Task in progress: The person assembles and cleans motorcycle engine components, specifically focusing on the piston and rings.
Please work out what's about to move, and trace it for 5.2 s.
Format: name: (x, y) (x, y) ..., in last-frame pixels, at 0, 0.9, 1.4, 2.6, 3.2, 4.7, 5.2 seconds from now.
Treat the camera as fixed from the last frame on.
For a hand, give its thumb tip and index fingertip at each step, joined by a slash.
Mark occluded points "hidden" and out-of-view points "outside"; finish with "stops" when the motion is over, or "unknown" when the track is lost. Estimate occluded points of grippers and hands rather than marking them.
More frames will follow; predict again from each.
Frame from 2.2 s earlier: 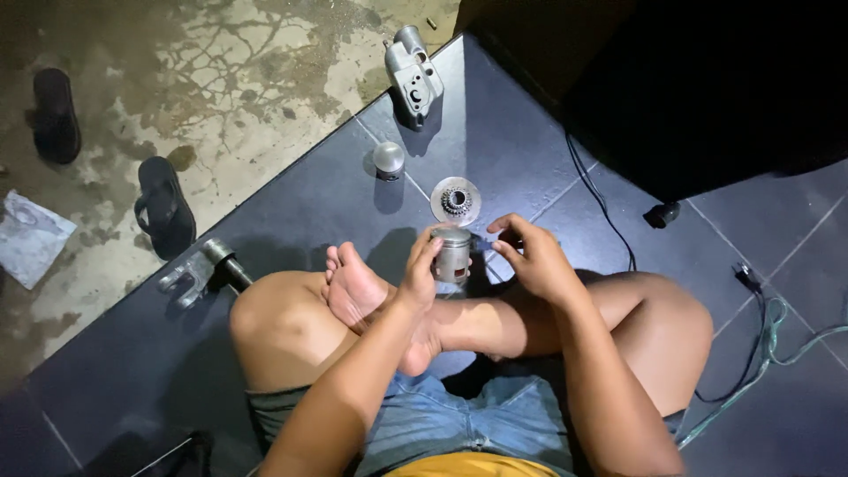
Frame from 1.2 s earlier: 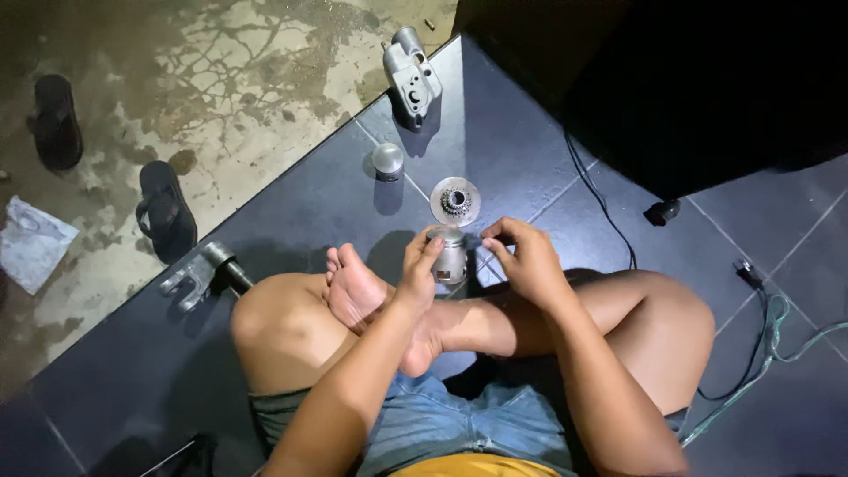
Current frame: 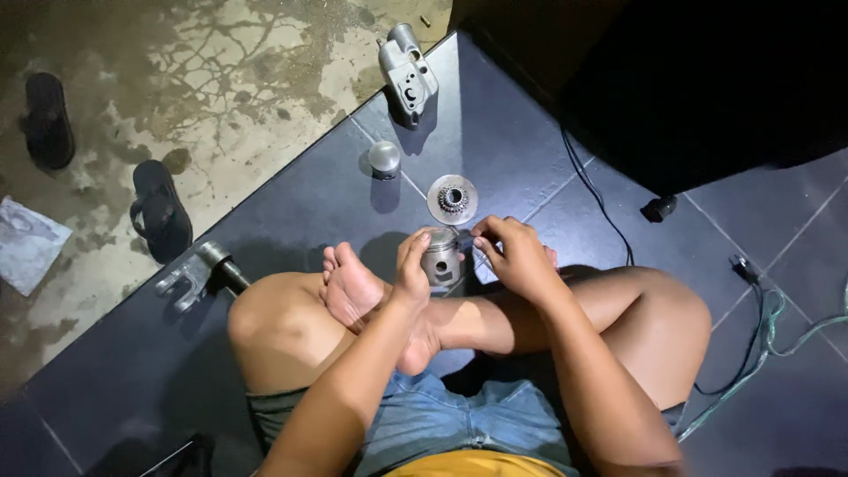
right hand: (475, 241)/(478, 233) (467, 253)/(478, 245) (467, 258)/(476, 249) (481, 241)/(484, 236) (471, 252)/(476, 245) (458, 262)/(466, 251) (476, 243)/(483, 238)

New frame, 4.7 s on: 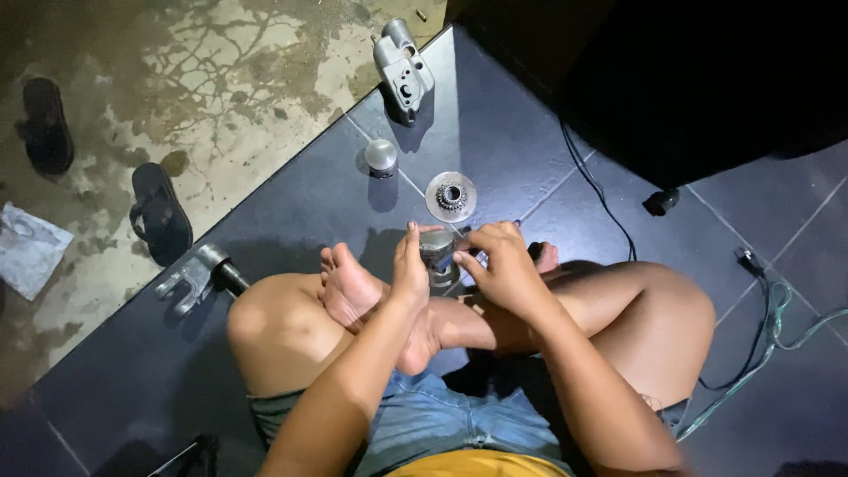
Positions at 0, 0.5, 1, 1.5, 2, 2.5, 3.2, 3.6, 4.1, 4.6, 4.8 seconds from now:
blue-handled brush: (482, 238) (495, 231) (490, 240) (492, 236) (494, 238) (483, 241) (490, 243) (500, 235) (491, 245) stops
left hand: (409, 225)/(440, 231) (426, 231)/(443, 231) (429, 233)/(441, 230) (435, 243)/(436, 225) (431, 240)/(437, 227) (434, 237)/(432, 217) (439, 241)/(435, 217) (439, 242)/(436, 218) (430, 243)/(433, 223) (422, 236)/(428, 221) (423, 235)/(429, 222)
right hand: (457, 260)/(465, 248) (475, 240)/(482, 235) (466, 252)/(474, 244) (473, 245)/(481, 239) (472, 246)/(477, 238) (460, 256)/(471, 247) (465, 258)/(471, 248) (478, 244)/(483, 239) (465, 258)/(470, 249) (466, 245)/(474, 240) (467, 249)/(476, 244)

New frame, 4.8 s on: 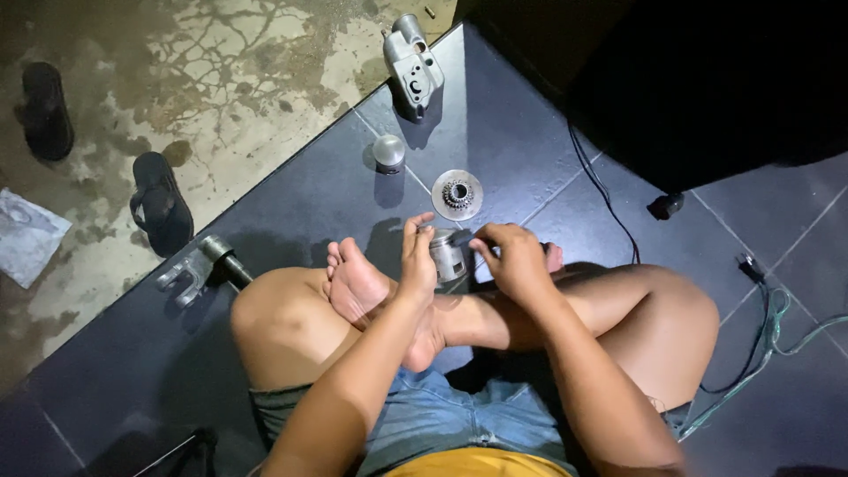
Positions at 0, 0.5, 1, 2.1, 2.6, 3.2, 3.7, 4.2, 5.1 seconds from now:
left hand: (426, 230)/(431, 217) (434, 229)/(434, 216) (424, 225)/(435, 214) (433, 227)/(431, 210) (412, 222)/(432, 208) (413, 225)/(433, 212) (416, 225)/(436, 213) (418, 224)/(440, 215) (424, 223)/(447, 224)

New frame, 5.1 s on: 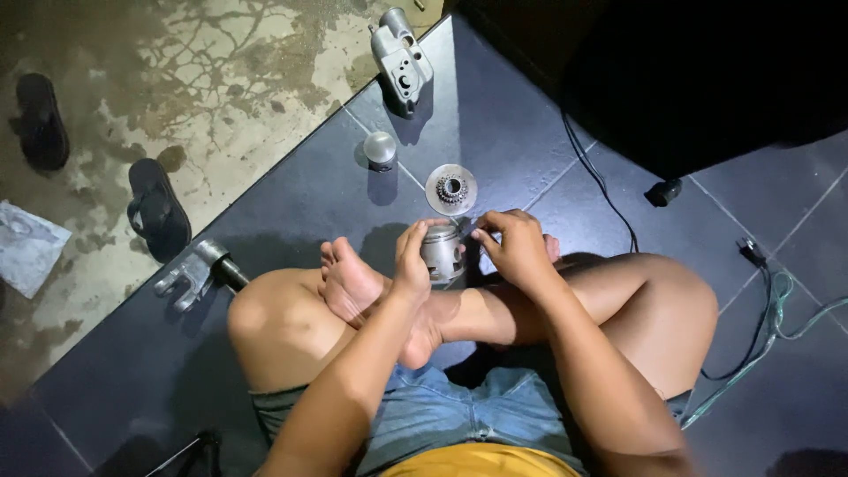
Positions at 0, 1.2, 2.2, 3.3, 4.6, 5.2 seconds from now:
blue-handled brush: (496, 229) (499, 229) (485, 234) (487, 232) (476, 235) (484, 237)
left hand: (421, 223)/(445, 224) (423, 224)/(443, 223) (423, 224)/(432, 223) (413, 221)/(436, 214) (429, 229)/(434, 217) (418, 230)/(433, 208)
right hand: (473, 235)/(482, 228) (474, 232)/(481, 226) (462, 242)/(469, 235) (461, 239)/(468, 232) (457, 244)/(463, 235) (456, 245)/(464, 236)

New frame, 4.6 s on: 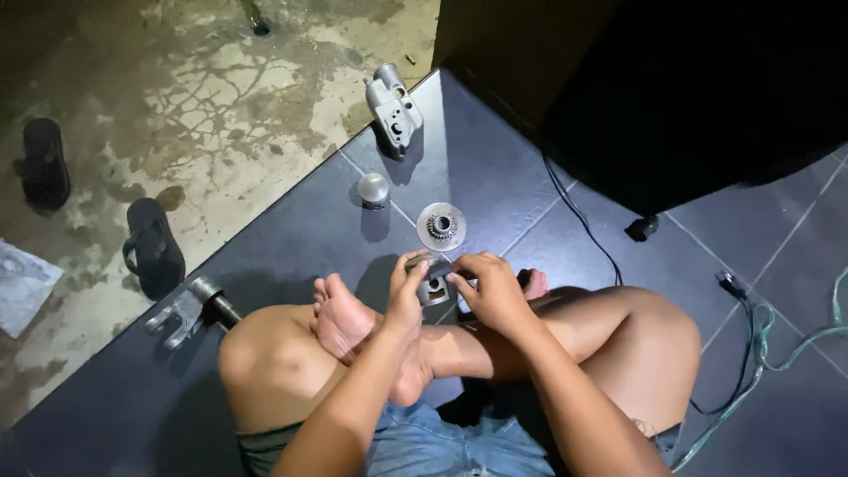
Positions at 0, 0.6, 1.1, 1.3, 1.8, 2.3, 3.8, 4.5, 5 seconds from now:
blue-handled brush: (466, 270) (474, 272) (478, 265) (480, 266) (470, 268) (472, 272) (466, 269) (484, 271) (479, 276)
right hand: (449, 279)/(455, 271) (448, 280)/(455, 272) (458, 270)/(463, 263) (459, 268)/(463, 262) (447, 273)/(452, 267) (446, 281)/(451, 273) (447, 279)/(453, 272) (468, 278)/(457, 266) (459, 283)/(454, 274)

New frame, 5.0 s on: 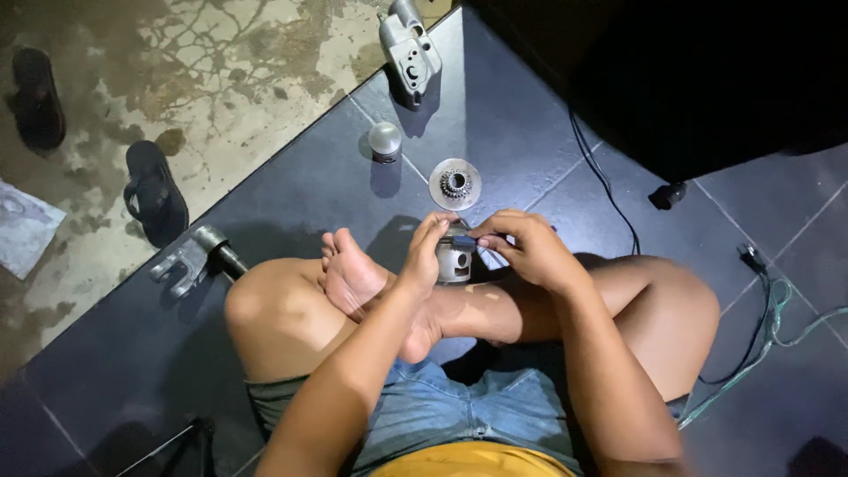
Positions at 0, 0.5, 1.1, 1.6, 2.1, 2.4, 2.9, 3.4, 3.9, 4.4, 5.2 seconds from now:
blue-handled brush: (504, 237) (511, 229) (511, 220) (518, 214) (509, 224) (502, 225) (497, 232) (505, 230) (507, 229) (509, 229) (515, 223)
left hand: (442, 223)/(457, 222) (446, 227)/(454, 221) (449, 232)/(451, 216) (445, 232)/(446, 213) (439, 224)/(444, 215) (437, 225)/(442, 215) (430, 225)/(440, 213) (434, 231)/(448, 227) (436, 225)/(445, 222) stops
right hand: (481, 243)/(477, 234) (487, 243)/(486, 231) (498, 251)/(487, 237) (491, 229)/(493, 223) (478, 239)/(482, 219) (475, 241)/(474, 212) (470, 250)/(475, 227) (480, 242)/(480, 216) (477, 250)/(484, 240) (481, 248)/(488, 237) (487, 236)/(499, 229)

